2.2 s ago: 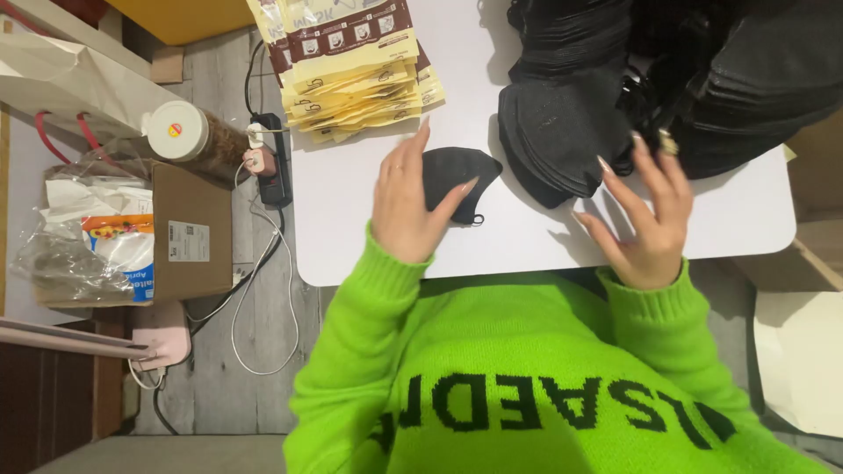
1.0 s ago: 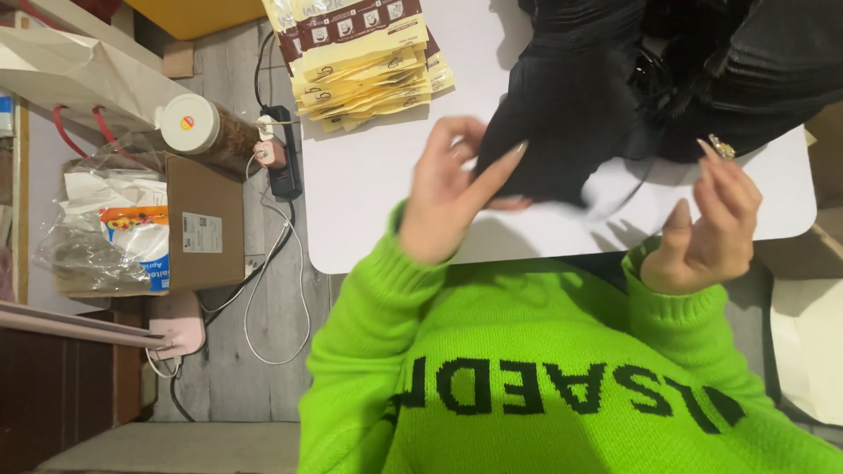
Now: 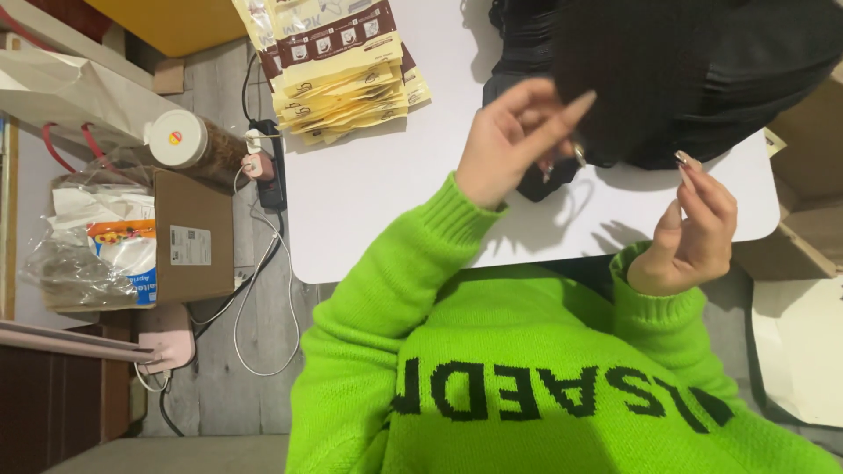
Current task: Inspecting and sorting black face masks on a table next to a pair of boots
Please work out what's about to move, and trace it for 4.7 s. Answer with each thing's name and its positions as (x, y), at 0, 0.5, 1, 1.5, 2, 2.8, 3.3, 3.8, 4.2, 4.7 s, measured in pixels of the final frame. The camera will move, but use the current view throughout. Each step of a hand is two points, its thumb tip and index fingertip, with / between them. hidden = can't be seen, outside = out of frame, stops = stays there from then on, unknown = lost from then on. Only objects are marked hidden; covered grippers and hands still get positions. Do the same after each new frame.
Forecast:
black face mask: (630, 76) (557, 99) (550, 110) stops
left hand: (577, 117)/(571, 108) (549, 132)/(483, 84) (534, 141)/(488, 95) (525, 96)/(488, 68) (526, 108)/(493, 68) (514, 119)/(472, 86) stops
right hand: (678, 202)/(680, 185) (667, 207)/(669, 192) (591, 184)/(596, 161) (559, 190)/(558, 172) (562, 198)/(565, 169) (559, 194)/(557, 165) stops

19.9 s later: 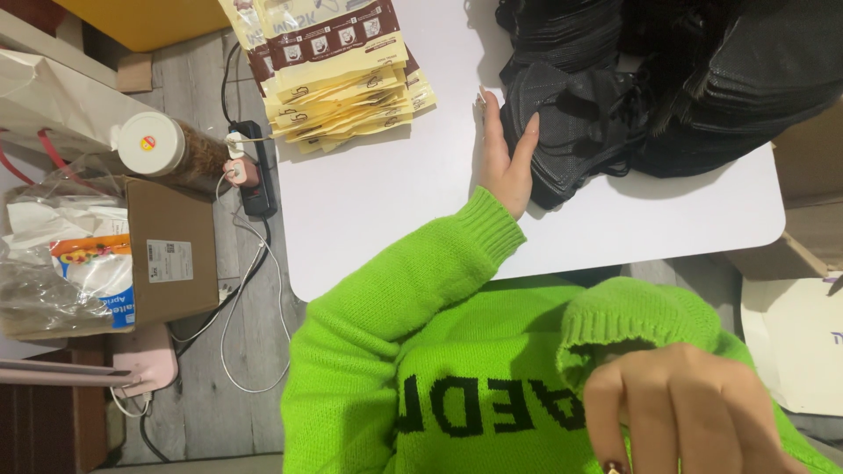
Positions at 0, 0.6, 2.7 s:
right hand: (791, 473)/outside outside outside

